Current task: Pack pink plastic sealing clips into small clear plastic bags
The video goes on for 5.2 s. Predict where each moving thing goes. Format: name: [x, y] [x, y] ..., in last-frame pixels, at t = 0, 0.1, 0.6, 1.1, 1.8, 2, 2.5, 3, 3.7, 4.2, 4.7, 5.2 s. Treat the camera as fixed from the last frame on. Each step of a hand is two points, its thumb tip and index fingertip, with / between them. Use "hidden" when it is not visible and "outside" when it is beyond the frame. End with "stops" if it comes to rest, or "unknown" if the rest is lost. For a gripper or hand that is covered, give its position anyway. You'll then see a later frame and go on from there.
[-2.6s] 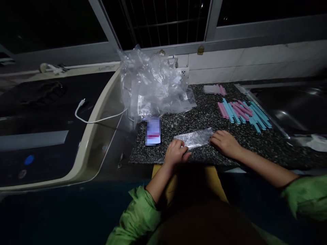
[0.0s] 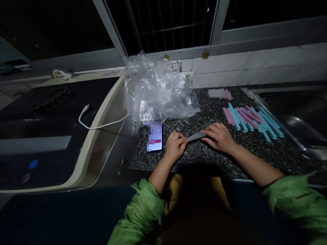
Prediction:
small clear plastic bag: [195, 137] [195, 137] [194, 138] [192, 137] [194, 136] [193, 134] [195, 128] [198, 135] [197, 146] [194, 146] [192, 149] [191, 149]
left hand: [186, 140]/[188, 141] [188, 141]/[189, 141] [189, 140]/[189, 142] [179, 134]/[171, 128] [186, 137]/[185, 141] [186, 137]/[185, 140] [198, 138]/[195, 133] [198, 146]/[198, 145] [195, 134]/[193, 133] [192, 133]/[191, 134] stops
right hand: [203, 136]/[202, 134] [202, 137]/[201, 136] [200, 139]/[199, 136] [203, 135]/[201, 137] [196, 134]/[196, 132] [192, 130]/[194, 132] [195, 120]/[196, 122] [200, 117]/[202, 120] [197, 128]/[198, 130] [197, 144]/[199, 147] [200, 137]/[200, 140] [249, 117]/[253, 117]

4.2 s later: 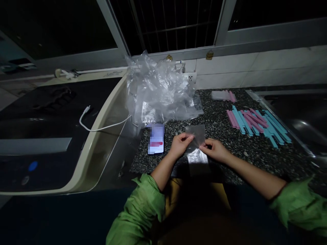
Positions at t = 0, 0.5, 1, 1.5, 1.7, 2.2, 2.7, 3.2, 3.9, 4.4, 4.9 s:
small clear plastic bag: [197, 150] [195, 153] [194, 153] [193, 153] [193, 153] [193, 153] [189, 158] [190, 160] [190, 152] stops
pink sealing clip: [258, 119] [258, 119] [258, 119] [261, 121] [256, 120] [213, 121] [197, 129] [193, 137] stops
left hand: [195, 136]/[193, 137] [197, 139]/[195, 139] [196, 138]/[193, 139] [195, 138]/[192, 140] [195, 138]/[192, 140] [194, 137]/[192, 140] [194, 137]/[191, 138] [198, 141]/[194, 140] [193, 140]/[191, 139] [186, 132]/[188, 140] [188, 132]/[190, 141]
right hand: [200, 147]/[201, 151] [203, 141]/[203, 143] [254, 121]/[259, 121] [254, 125]/[260, 127] [255, 124]/[260, 125] [219, 124]/[220, 125] [204, 135]/[205, 134] [200, 140]/[200, 140] [201, 141]/[201, 140] [201, 141]/[201, 140] [201, 140]/[199, 137]

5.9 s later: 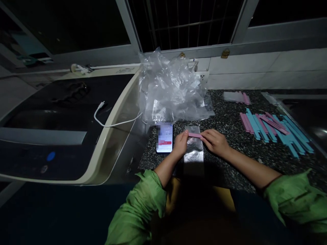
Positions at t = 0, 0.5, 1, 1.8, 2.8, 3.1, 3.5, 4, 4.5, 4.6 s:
left hand: [188, 129]/[189, 139] [189, 129]/[191, 139] [189, 129]/[191, 139] [187, 127]/[191, 139] [187, 127]/[191, 137] [186, 128]/[191, 138] [187, 128]/[191, 137] [180, 129]/[184, 137] stops

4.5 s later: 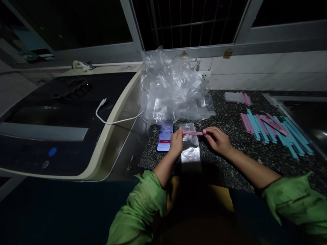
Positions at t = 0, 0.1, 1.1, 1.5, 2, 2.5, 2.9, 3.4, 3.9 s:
small clear plastic bag: [190, 146] [190, 146] [195, 148] stops
pink sealing clip: [195, 133] [195, 133] [203, 132] [206, 132] [210, 132] [213, 132] stops
left hand: [181, 126]/[184, 136] [181, 126]/[183, 137] [185, 125]/[191, 133] [185, 125]/[192, 132] [184, 125]/[191, 132] [185, 126]/[191, 132] [185, 125]/[190, 132] stops
right hand: [206, 135]/[203, 132] [207, 135]/[204, 132] [212, 133]/[210, 131] [214, 132]/[212, 130] [215, 132]/[214, 128] [217, 129]/[216, 128] [218, 128]/[216, 128] [220, 128]/[219, 127] [221, 128]/[220, 127]

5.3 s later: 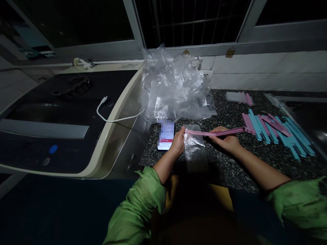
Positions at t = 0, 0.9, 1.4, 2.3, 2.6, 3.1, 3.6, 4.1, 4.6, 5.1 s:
pink sealing clip: [213, 134] [223, 129] [214, 133] [213, 135] [211, 136] [210, 136] [209, 136] [208, 136] [205, 136] [202, 136]
left hand: [186, 124]/[190, 130] [200, 137]/[198, 134] [201, 139]/[201, 135] [200, 137]/[198, 137] [199, 135]/[199, 136] [197, 132]/[197, 134] stops
right hand: [209, 135]/[209, 135] [217, 127]/[218, 127] [210, 133]/[211, 133] [209, 135]/[210, 135] [208, 136]/[208, 136] [207, 137]/[207, 137] [209, 137]/[209, 134] [210, 137]/[211, 136] stops

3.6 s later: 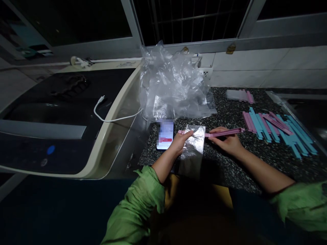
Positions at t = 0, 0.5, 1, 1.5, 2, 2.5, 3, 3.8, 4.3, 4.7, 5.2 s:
pink sealing clip: [208, 135] [207, 135] [205, 135] [202, 136] [200, 134] [198, 133] [198, 133] [197, 134] [190, 131] [192, 130] [195, 129]
left hand: [195, 131]/[194, 133] [195, 130]/[193, 133] [195, 131]/[192, 134] [195, 131]/[194, 133] [196, 132]/[196, 133] [197, 132]/[196, 134] [197, 133]/[196, 135] [198, 134]/[196, 135] [190, 132]/[187, 131] [192, 132]/[190, 131] [192, 132]/[192, 132]
right hand: [209, 136]/[209, 134] [209, 137]/[211, 135] [209, 137]/[211, 137] [208, 138]/[210, 137] [207, 138]/[207, 136] [207, 139]/[205, 136] [207, 139]/[204, 136] [207, 139]/[203, 134] [201, 135]/[197, 132] [203, 135]/[199, 132] [205, 133]/[202, 130]

